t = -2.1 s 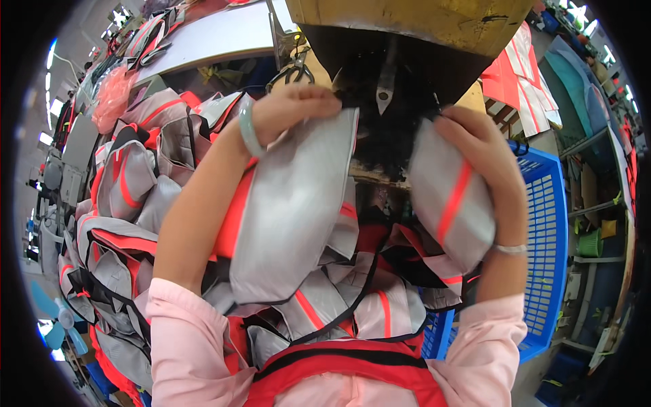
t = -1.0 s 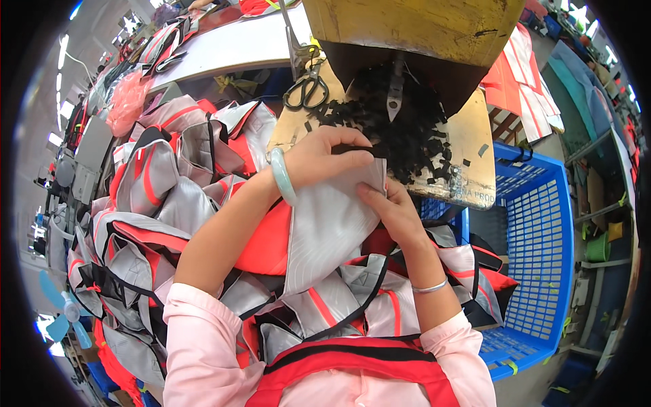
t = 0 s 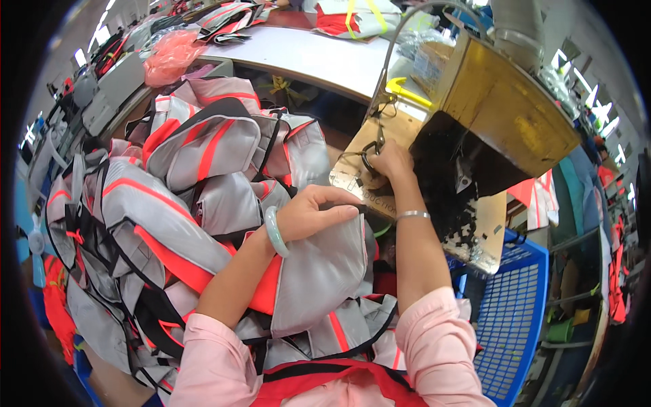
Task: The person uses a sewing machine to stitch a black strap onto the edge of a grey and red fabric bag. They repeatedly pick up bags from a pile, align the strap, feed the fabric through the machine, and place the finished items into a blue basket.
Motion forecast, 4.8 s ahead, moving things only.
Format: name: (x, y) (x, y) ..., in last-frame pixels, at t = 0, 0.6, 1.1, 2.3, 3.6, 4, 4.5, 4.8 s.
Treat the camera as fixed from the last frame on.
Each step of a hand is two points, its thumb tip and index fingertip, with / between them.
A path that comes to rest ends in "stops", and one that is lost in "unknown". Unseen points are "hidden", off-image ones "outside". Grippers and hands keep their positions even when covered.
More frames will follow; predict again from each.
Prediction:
black-handled scissors: (374, 158) (408, 277) (388, 274) (397, 276) (380, 124) (378, 127) (373, 130) (374, 130)
grey fabric bag piece with red panel: (315, 267) (330, 285) (336, 290) (342, 279) (321, 286) (324, 290) (321, 308) (330, 313)
left hand: (353, 214)/(360, 207) (379, 232)/(380, 227) (388, 234)/(385, 228) (393, 232)/(389, 231) (355, 240)/(357, 232) (367, 250)/(361, 243) (376, 260)/(373, 251) (383, 275)/(382, 269)
right hand: (372, 156)/(385, 153) (389, 301)/(393, 269) (366, 298)/(390, 265) (387, 287)/(393, 281) (378, 113)/(374, 121) (377, 112)/(375, 117) (375, 118)/(378, 125) (374, 115)/(379, 122)

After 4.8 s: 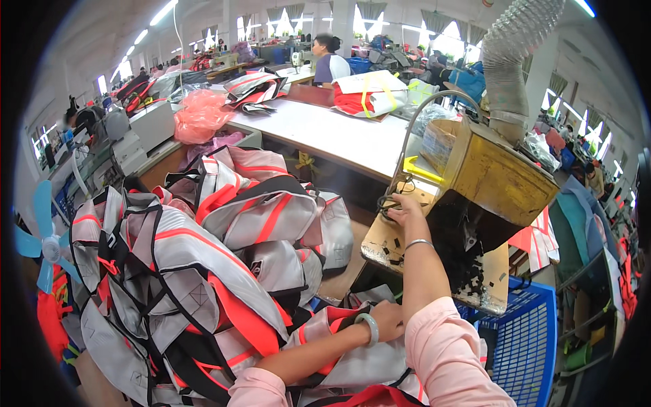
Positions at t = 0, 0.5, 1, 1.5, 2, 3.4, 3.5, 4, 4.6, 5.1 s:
grey fabric bag piece with red panel: (361, 361) (371, 336) (390, 311) (399, 300) (397, 297) (410, 369) (417, 365) (425, 370) (441, 362) (448, 341)
pale grey bag piece with red stripe: hidden hidden hidden hidden hidden (349, 358) (350, 360) (357, 362) (397, 354) (403, 339)
left hand: (408, 325)/(406, 321) (409, 289)/(407, 285) (442, 257)/(440, 255) (450, 248)/(447, 244) (451, 246)/(448, 242) (412, 335)/(406, 329) (422, 335)/(412, 334) (430, 336)/(426, 335) (467, 326)/(459, 324) (452, 317)/(443, 295)
right hand: (392, 193)/(395, 198) (437, 301)/(419, 293) (418, 292)/(408, 291) (431, 274)/(418, 270) unknown

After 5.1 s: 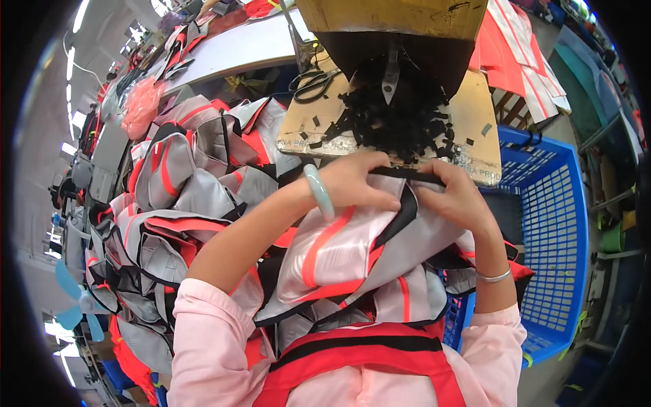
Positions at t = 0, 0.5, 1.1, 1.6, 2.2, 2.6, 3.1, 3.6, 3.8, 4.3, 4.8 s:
grey fabric bag piece with red panel: (409, 239) (404, 201) (399, 187) (400, 183) (418, 221) (456, 248) hidden hidden hidden hidden hidden
pale grey bag piece with red stripe: (331, 247) (317, 225) (311, 219) (305, 217) (339, 246) (399, 264) (427, 278) (450, 267) (435, 273) (417, 278) (411, 239)
grey striped bag piece with black trim: hidden hidden hidden hidden hidden hidden (363, 276) (379, 277) (356, 273) (331, 279) (338, 230)
left hand: (395, 207)/(384, 175) (378, 155)/(370, 142) (381, 131)/(381, 128) (382, 126)/(384, 120) (385, 172)/(379, 165) (442, 216)/(438, 190) (483, 252)/(482, 236) (423, 237)/(436, 229) (414, 241)/(427, 239) (364, 241)/(373, 237) (376, 150)/(374, 154)
right hand: (419, 191)/(420, 181) (408, 143)/(407, 142) (397, 129)/(401, 129) (399, 123)/(406, 119) (429, 195)/(429, 186) (463, 276)/(466, 251) (414, 238)/(429, 219) (428, 265)/(449, 243) (407, 267)/(419, 244) (396, 249)/(404, 237) (404, 162)/(408, 159)

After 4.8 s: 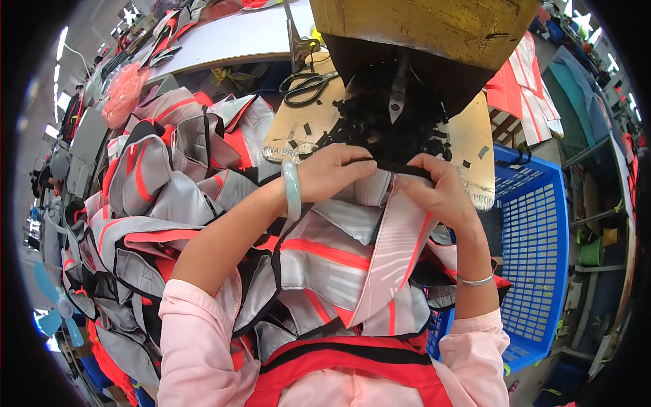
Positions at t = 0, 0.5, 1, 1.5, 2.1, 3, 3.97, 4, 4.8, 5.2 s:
pale grey bag piece with red stripe: (395, 249) (396, 220) (398, 213) (400, 209) (400, 229) (454, 273) stops
grey striped bag piece with black trim: (328, 249) (325, 218) (326, 209) (327, 208) (328, 231) (419, 312) (446, 326) (442, 326) (416, 300) (410, 279)
grey bag piece with red centre stripe: hidden hidden hidden hidden hidden (352, 282) (352, 282) (352, 282) (335, 260) (334, 255)
left hand: (374, 168)/(370, 170) (375, 139)/(372, 141) (373, 133)/(363, 130) (375, 128)/(369, 127) (365, 140)/(359, 136) (421, 247)/(423, 234) (294, 267)/(301, 258) (292, 249)/(300, 238) (364, 225)/(370, 210) (368, 207)/(368, 198)
right hand: (404, 183)/(407, 179) (403, 152)/(401, 151) (401, 143)/(400, 142) (402, 138)/(401, 138) (413, 165)/(417, 163) (388, 264)/(388, 255) (425, 279)/(430, 275) (418, 275)/(423, 270) (390, 238)/(397, 218) (402, 218)/(402, 200)

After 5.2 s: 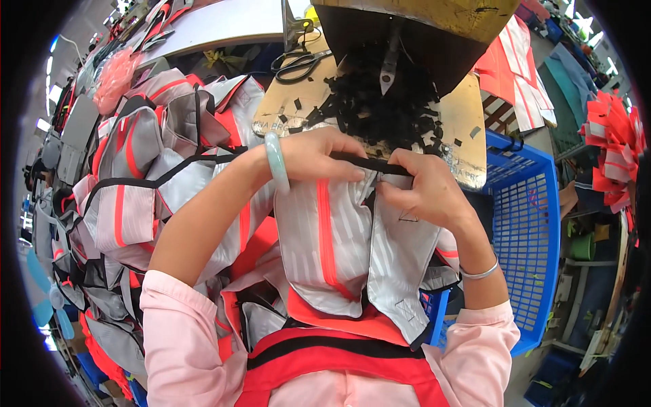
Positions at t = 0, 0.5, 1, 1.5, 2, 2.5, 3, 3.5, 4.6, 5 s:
grey striped bag piece with black trim: (402, 254) (396, 217) (395, 212) (398, 204) (398, 202) (399, 200) (426, 254) (432, 250) (424, 258) (422, 256)
grey bag piece with red centre stripe: (323, 234) (319, 206) (320, 195) (324, 190) (323, 189) (325, 184) (315, 221) (313, 251) (316, 261) (323, 255)
left hand: (359, 177)/(359, 169) (360, 126)/(356, 125) (366, 108)/(362, 112) (367, 105)/(364, 111) (367, 102)/(366, 107) (367, 99)/(368, 103) (346, 164)/(362, 155) (334, 209)/(342, 207) (339, 223)/(348, 222) (341, 220)/(351, 218)
right hand: (394, 190)/(393, 173) (389, 145)/(395, 134) (391, 130)/(393, 122) (392, 125)/(394, 115) (394, 120)/(394, 109) (393, 116)/(394, 107) (433, 205)/(430, 196) (476, 259)/(467, 251) (487, 272)/(483, 264) (540, 94)/(541, 81)

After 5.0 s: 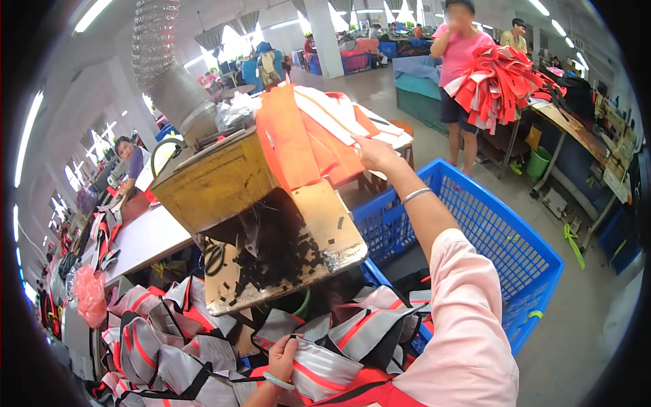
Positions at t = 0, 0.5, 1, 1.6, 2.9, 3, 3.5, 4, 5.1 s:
right hand: (359, 151)/(356, 139) (445, 326)/(449, 325) (424, 345)/(433, 340) (423, 342)/(433, 340) stops

